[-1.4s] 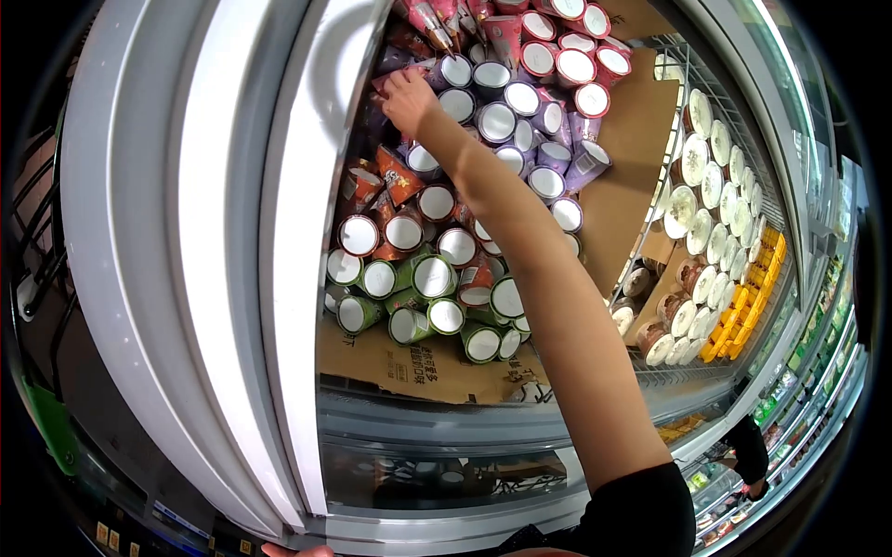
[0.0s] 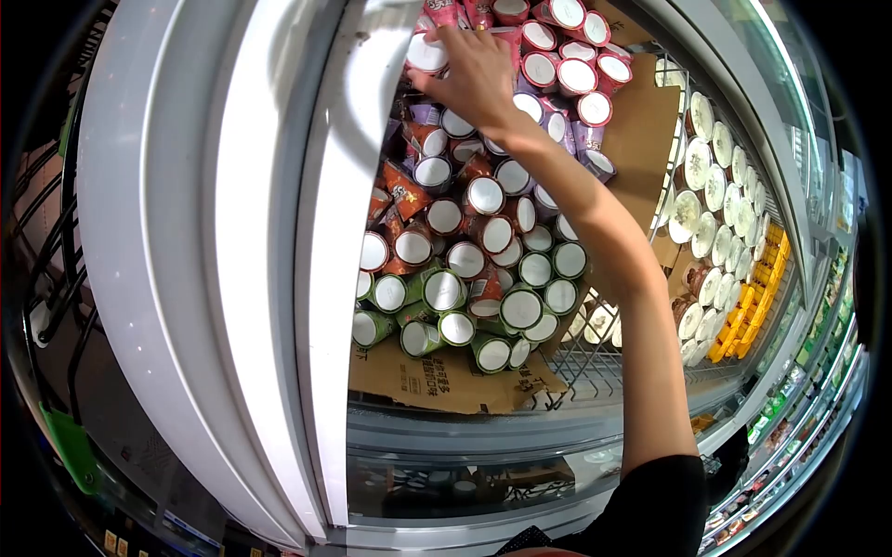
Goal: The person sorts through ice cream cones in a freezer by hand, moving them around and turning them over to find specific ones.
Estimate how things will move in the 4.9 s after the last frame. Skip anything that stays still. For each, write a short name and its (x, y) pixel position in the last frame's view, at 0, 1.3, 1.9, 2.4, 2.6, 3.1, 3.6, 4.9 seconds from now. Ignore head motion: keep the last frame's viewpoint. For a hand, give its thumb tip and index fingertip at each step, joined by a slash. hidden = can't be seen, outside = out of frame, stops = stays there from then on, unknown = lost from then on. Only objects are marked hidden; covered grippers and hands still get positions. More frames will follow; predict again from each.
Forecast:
orange ice cream cone: (404, 191) (404, 191) (404, 191) (404, 191) (396, 184) (409, 166) (414, 185) (383, 169)
purple ice cream cone: hidden (408, 109) (426, 99) (398, 150) stops

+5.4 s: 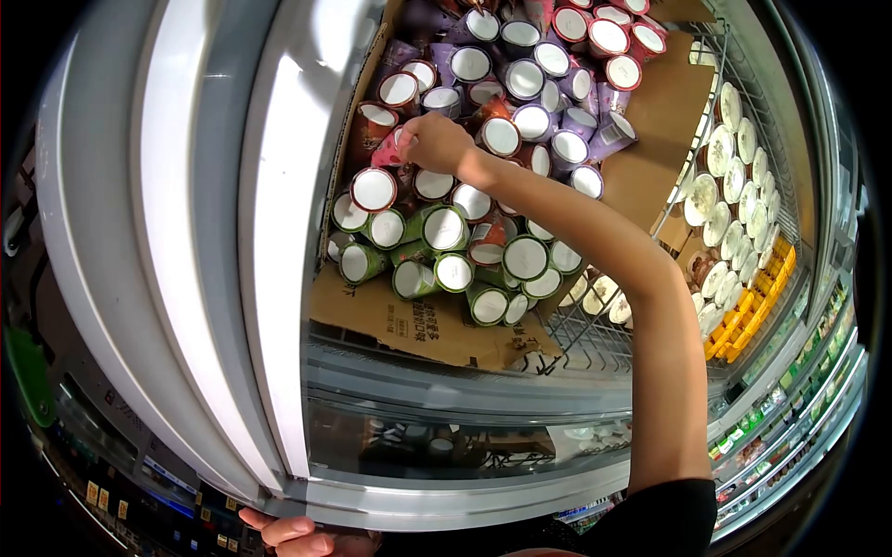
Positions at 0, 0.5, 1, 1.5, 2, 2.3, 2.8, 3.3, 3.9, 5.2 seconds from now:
pink ice cream cone: (392, 148) (391, 144) (551, 18) (616, 3) outside (660, 14) (685, 29) (675, 29) (650, 11) (650, 11)
right hand: (402, 154)/(405, 152) (395, 151)/(417, 145) (564, 35)/(595, 22) (625, 18)/outside (656, 6)/outside (664, 21)/(692, 11) (688, 33)/(713, 26) (678, 35)/(699, 29) (496, 98)/(496, 86) (496, 113)/(490, 108)

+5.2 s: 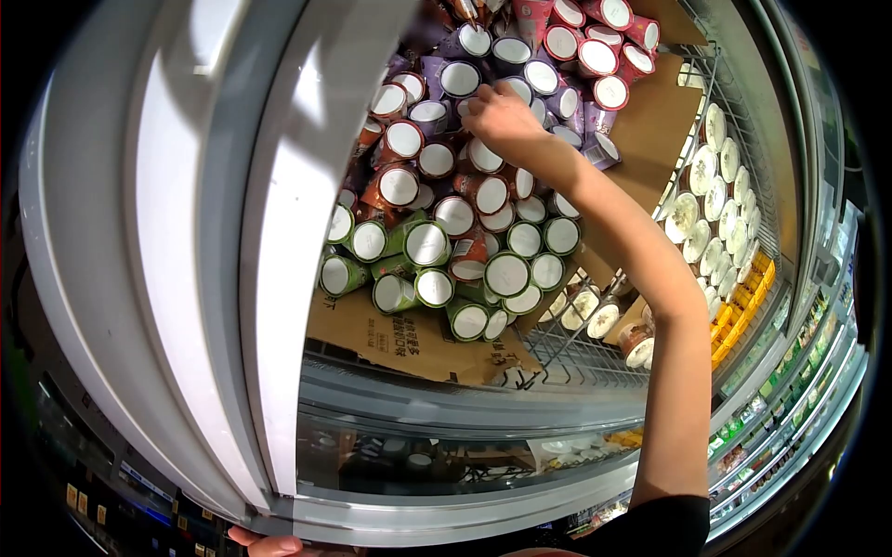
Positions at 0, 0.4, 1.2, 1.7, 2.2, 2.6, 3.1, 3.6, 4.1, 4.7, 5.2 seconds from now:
purple ice cream cone: (459, 79) (459, 79) (457, 74) (458, 24) (447, 35) stops
right hand: (483, 129)/(478, 123) (475, 105)/(475, 98) (460, 62)/(455, 40) (438, 36)/(438, 22) (449, 90)/(451, 91) (442, 84)/(441, 82) (449, 77)/(446, 71) outside outside (530, 106)/(526, 98) (459, 113)/(460, 111)

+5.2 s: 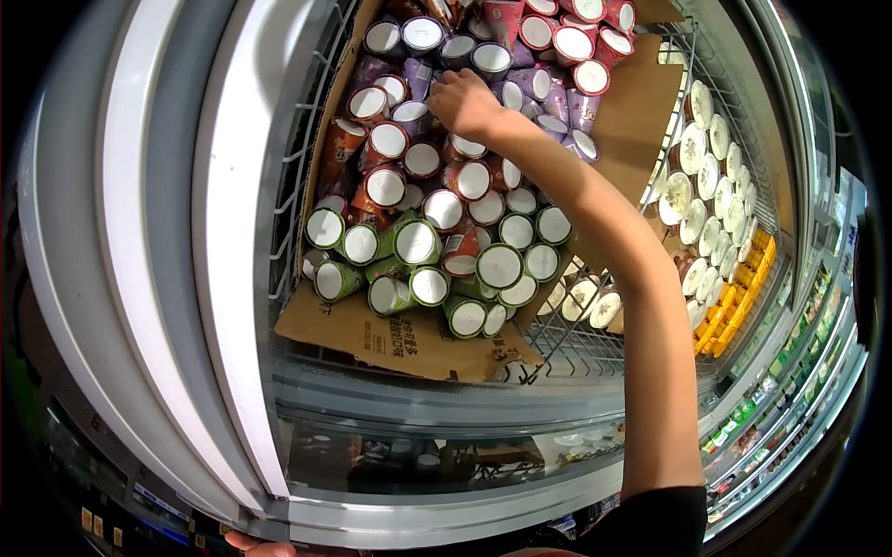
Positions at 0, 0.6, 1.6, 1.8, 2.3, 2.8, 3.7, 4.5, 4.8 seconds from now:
red-brown ice cream cone: (467, 143) (467, 143) (490, 135) (491, 121) (378, 138) (345, 187) stops
right hand: (440, 110)/(441, 109) (448, 125)/(462, 118) (503, 149)/(495, 118) (501, 137)/(499, 101) (387, 164)/(382, 111) (449, 141)/(445, 119) (541, 169)/(538, 153) (525, 182)/(521, 155) (527, 190)/(520, 155)

